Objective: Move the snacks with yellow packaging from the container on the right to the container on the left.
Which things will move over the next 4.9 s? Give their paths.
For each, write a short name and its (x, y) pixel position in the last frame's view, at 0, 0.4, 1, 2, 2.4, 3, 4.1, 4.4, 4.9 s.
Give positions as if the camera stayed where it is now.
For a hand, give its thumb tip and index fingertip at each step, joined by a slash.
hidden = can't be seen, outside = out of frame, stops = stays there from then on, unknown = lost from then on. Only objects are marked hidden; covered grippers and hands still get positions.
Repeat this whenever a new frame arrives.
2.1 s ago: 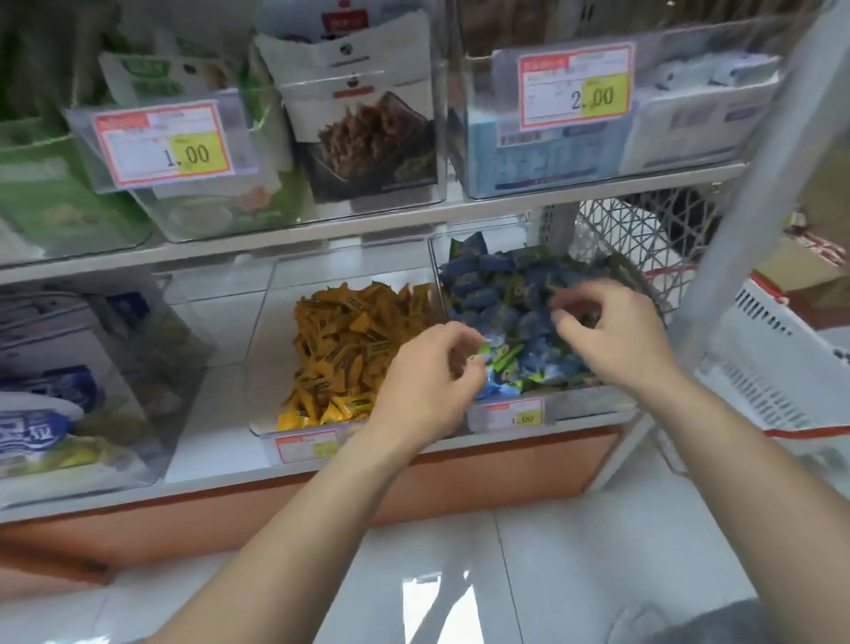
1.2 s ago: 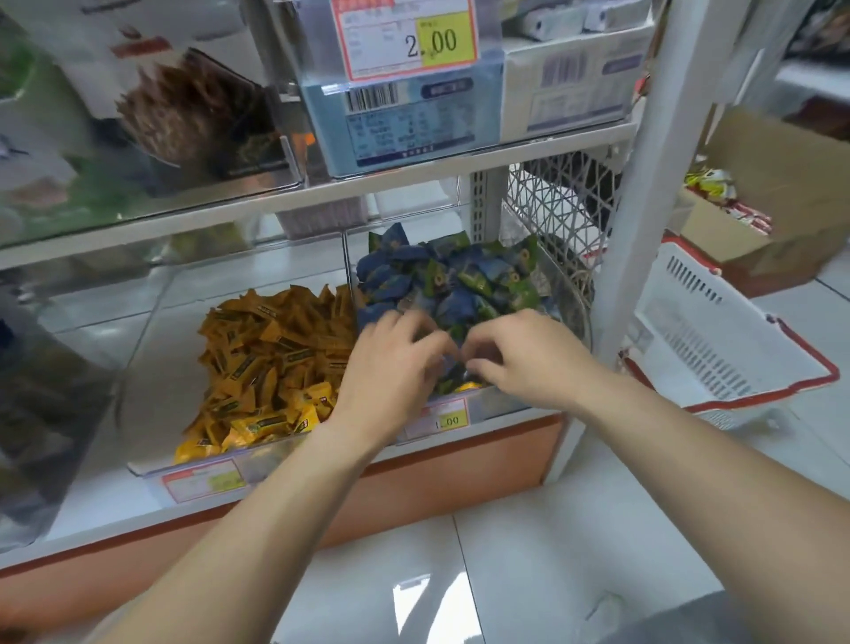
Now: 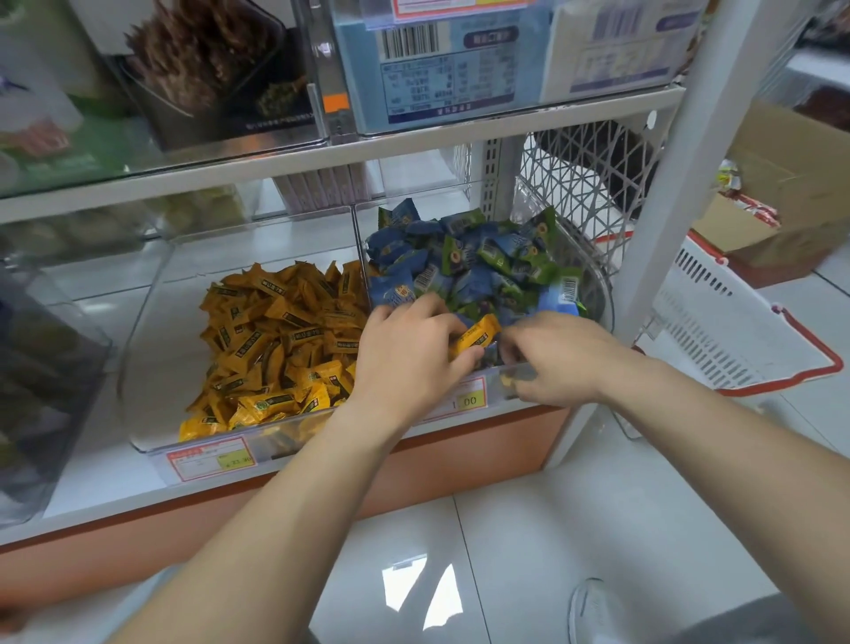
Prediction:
yellow snack packet: (477, 335) (479, 339) (477, 340) (474, 344) (472, 347) (479, 314) hidden hidden hidden
left hand: (483, 340)/(462, 334) (486, 345)/(464, 337) (486, 348)/(461, 343) (478, 355)/(455, 340) (477, 357)/(453, 344) (487, 320)/(472, 304) (559, 336)/(558, 312) (595, 331)/(599, 279) (567, 322)/(591, 333)
right hand: (511, 386)/(513, 366) (505, 398)/(508, 373) (533, 383)/(529, 377) (510, 414)/(520, 383) (507, 389)/(506, 378) (520, 322)/(509, 308) (652, 291)/(656, 296) (613, 310)/(650, 261) (598, 303)/(638, 268)

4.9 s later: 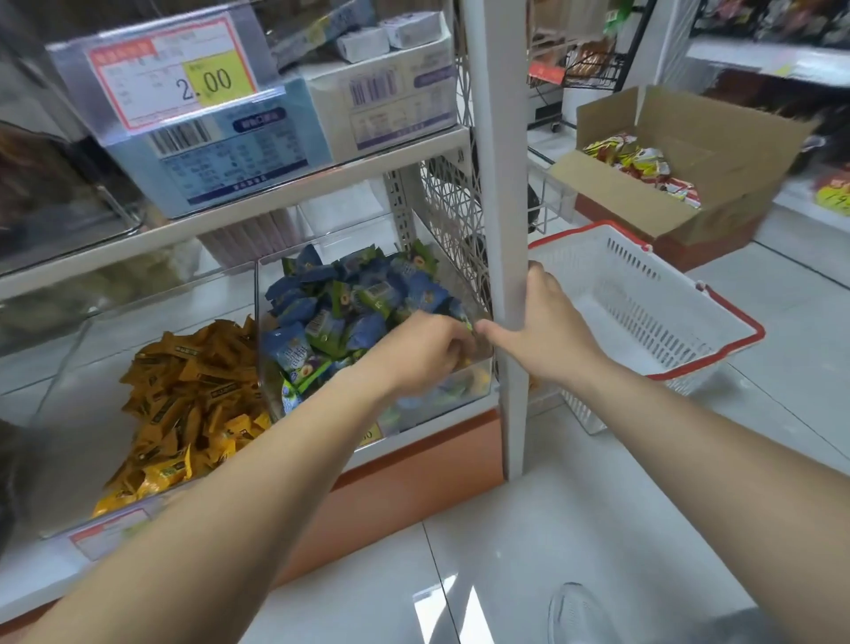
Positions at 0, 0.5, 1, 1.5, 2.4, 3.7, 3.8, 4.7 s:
yellow snack packet: (479, 377) (479, 377) (452, 356) (423, 333) (385, 320) hidden hidden hidden
left hand: (451, 342)/(480, 348) (481, 396)/(469, 348) (477, 407)/(467, 368) (446, 356)/(440, 346) (390, 312)/(372, 312) (385, 355)/(384, 318) (387, 356)/(387, 339) (349, 370)/(349, 358)
right hand: (477, 320)/(514, 280) (477, 321)/(512, 279) (477, 325)/(511, 279) (502, 311)/(535, 268) (427, 337)/(410, 297) (377, 382)/(405, 378) (386, 386)/(399, 384) (364, 349)/(383, 316)

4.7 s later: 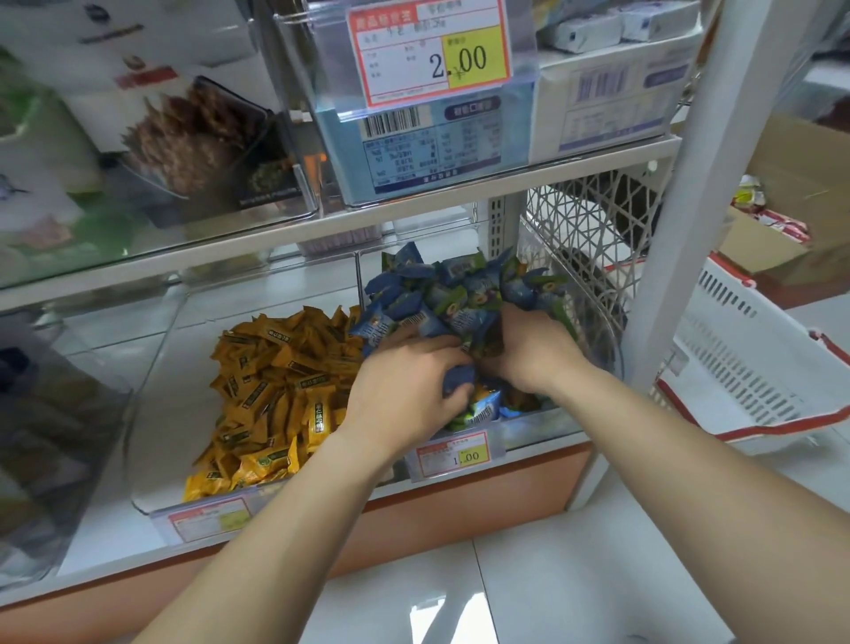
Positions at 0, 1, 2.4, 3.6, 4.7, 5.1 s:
left hand: (466, 382)/(462, 368) (489, 343)/(469, 282) (488, 387)/(491, 344) (502, 356)/(463, 274) (487, 382)/(490, 349) (485, 348)/(463, 299)
right hand: (470, 360)/(489, 326) (499, 326)/(493, 320) (500, 349)/(495, 355) (465, 292)/(476, 291) (508, 367)/(511, 368) (480, 301)/(478, 297)

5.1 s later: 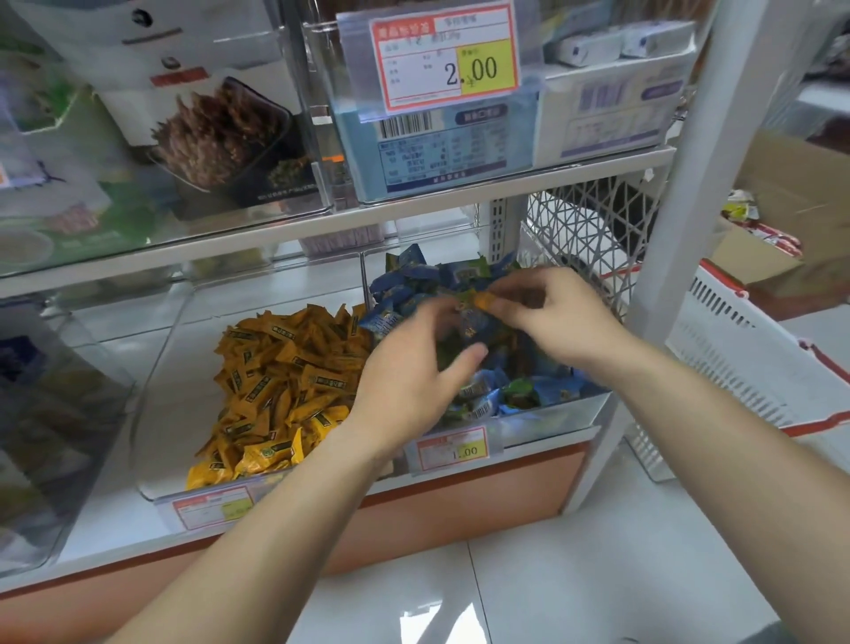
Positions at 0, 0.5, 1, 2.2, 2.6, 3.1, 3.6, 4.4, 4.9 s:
yellow snack packet: (478, 301) (406, 332) (417, 354) (419, 353) (417, 354) (413, 348) (420, 331) hidden hidden
bunch of yellow snack packets: hidden hidden (464, 382) hidden (465, 372) (471, 363) (495, 316) hidden hidden
left hand: (485, 345)/(465, 298) (417, 336)/(422, 308) (426, 361)/(434, 330) (421, 359)/(429, 331) (421, 360)/(430, 333) (416, 352)/(425, 325) (422, 336)/(415, 300) (282, 374)/(266, 342) (393, 379)/(378, 327)
right hand: (482, 300)/(479, 296) (448, 393)/(444, 370) (525, 342)/(522, 336) (441, 392)/(444, 378) (440, 405)/(449, 387) (440, 392)/(440, 375) (483, 287)/(497, 284) (280, 321)/(282, 315) (397, 403)/(382, 341)

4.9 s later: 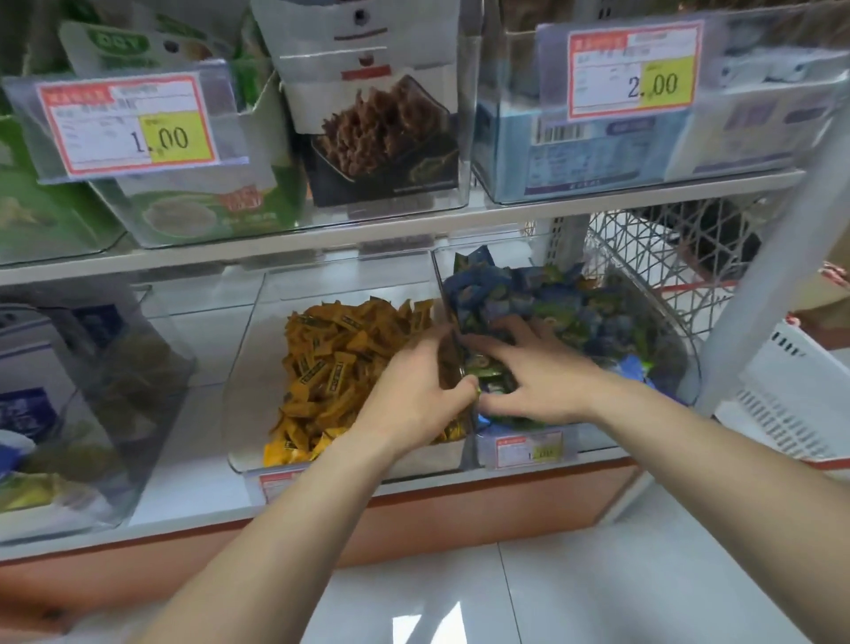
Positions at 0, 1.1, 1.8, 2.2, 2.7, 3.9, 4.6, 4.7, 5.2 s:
yellow snack packet: hidden hidden (471, 375) (474, 370) (469, 317) hidden hidden hidden hidden
bunch of yellow snack packets: hidden hidden hidden hidden hidden (458, 320) (499, 300) (515, 304) (408, 323)
left hand: (475, 376)/(458, 324) (473, 380)/(449, 321) (477, 392)/(449, 320) (480, 393)/(452, 319) (486, 350)/(453, 295) (484, 382)/(460, 326) (478, 366)/(456, 324) (482, 353)/(454, 304) (422, 334)/(420, 307)
right hand: (475, 399)/(458, 338) (479, 375)/(473, 346) (479, 378)/(456, 367) (477, 374)/(466, 370) (484, 302)/(490, 302) (451, 343)/(456, 333) (484, 316)/(478, 287) (496, 313)/(494, 286) (480, 278)/(480, 281)

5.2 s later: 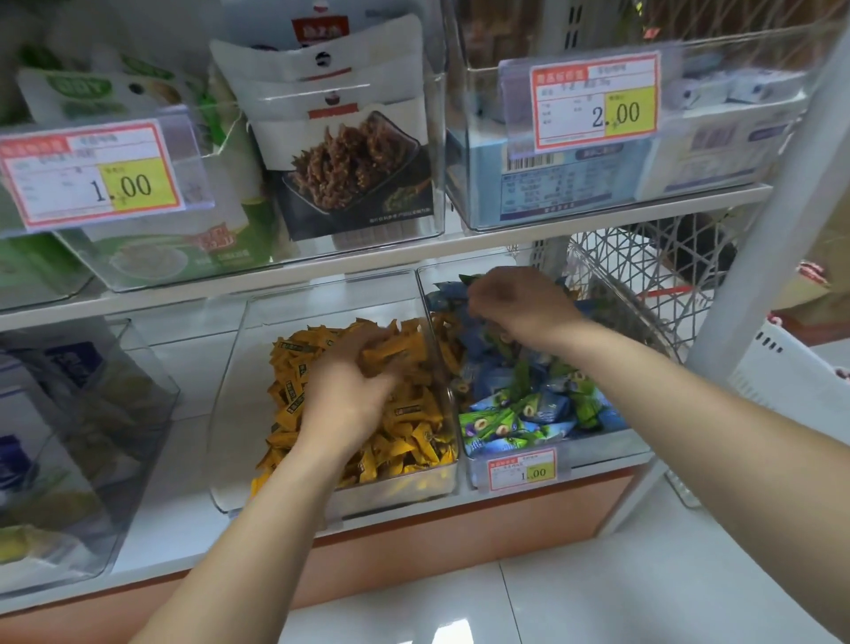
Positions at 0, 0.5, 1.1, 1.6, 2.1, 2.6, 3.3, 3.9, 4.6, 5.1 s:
yellow snack packet: hidden hidden (454, 349) (450, 357) (458, 346) (451, 349) (421, 333) hidden hidden hidden
left hand: (409, 358)/(405, 332) (472, 397)/(453, 350) (473, 396)/(452, 349) (473, 395)/(455, 354) (475, 395)/(453, 354) (475, 396)/(450, 354) (446, 333)/(431, 296) (474, 381)/(451, 341) (472, 397)/(444, 334) (476, 398)/(448, 336)
right hand: (465, 298)/(465, 301) (443, 369)/(461, 365) (451, 373)/(431, 338) (452, 378)/(438, 348) (452, 357)/(442, 342) (446, 374)/(437, 365) (429, 319)/(435, 314) (444, 354)/(448, 352) (443, 346)/(432, 314) (463, 329)/(498, 343)

